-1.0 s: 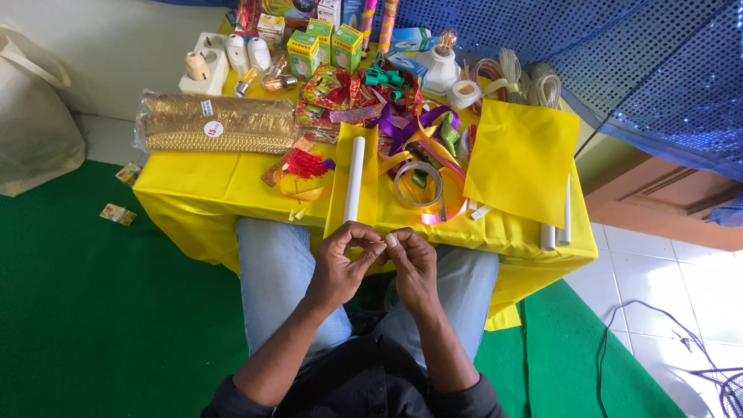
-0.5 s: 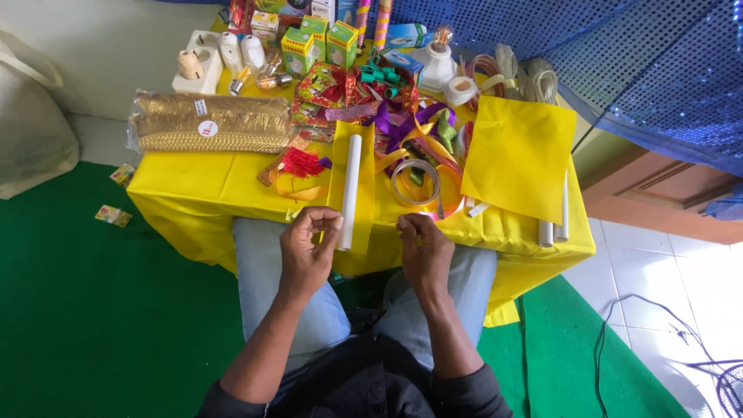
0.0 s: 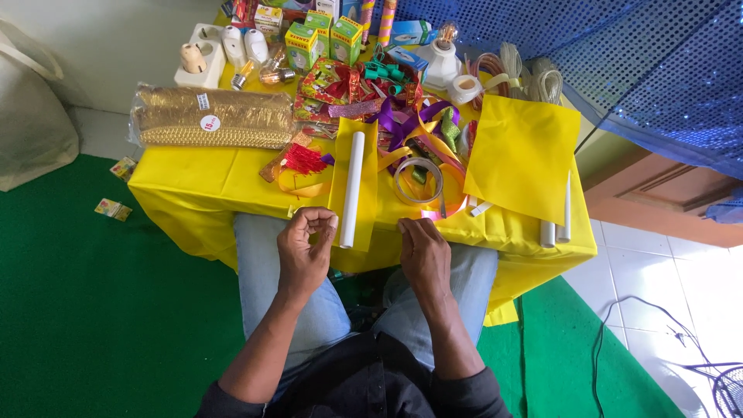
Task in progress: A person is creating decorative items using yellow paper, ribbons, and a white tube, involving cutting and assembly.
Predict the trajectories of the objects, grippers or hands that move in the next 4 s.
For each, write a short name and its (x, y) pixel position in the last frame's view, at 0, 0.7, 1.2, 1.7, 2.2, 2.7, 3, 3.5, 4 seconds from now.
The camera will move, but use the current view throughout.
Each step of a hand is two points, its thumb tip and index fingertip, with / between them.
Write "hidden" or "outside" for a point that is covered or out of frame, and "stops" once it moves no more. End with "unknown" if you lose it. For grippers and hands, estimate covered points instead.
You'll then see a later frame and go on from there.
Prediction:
white tube: (353, 189) (353, 189) (355, 187) (353, 186) (331, 201) (333, 197) stops
narrow yellow paper strip: (363, 187) (363, 187) (364, 184) (364, 191) (350, 180) (342, 178) (345, 180) stops
left hand: (334, 223)/(331, 217) (333, 221)/(329, 214) (344, 239)/(332, 217) (319, 214)/(345, 207) (303, 189)/(350, 175) (320, 197)/(326, 178) (304, 203)/(320, 179) (334, 200)/(329, 183) (337, 198)/(322, 168)
right hand: (405, 226)/(399, 221) (380, 242)/(378, 243) (354, 240)/(368, 227) (360, 244)/(365, 228) (375, 257)/(371, 238) (362, 257)/(366, 237) (370, 253)/(371, 237) (366, 257)/(366, 238) (384, 252)/(374, 242)

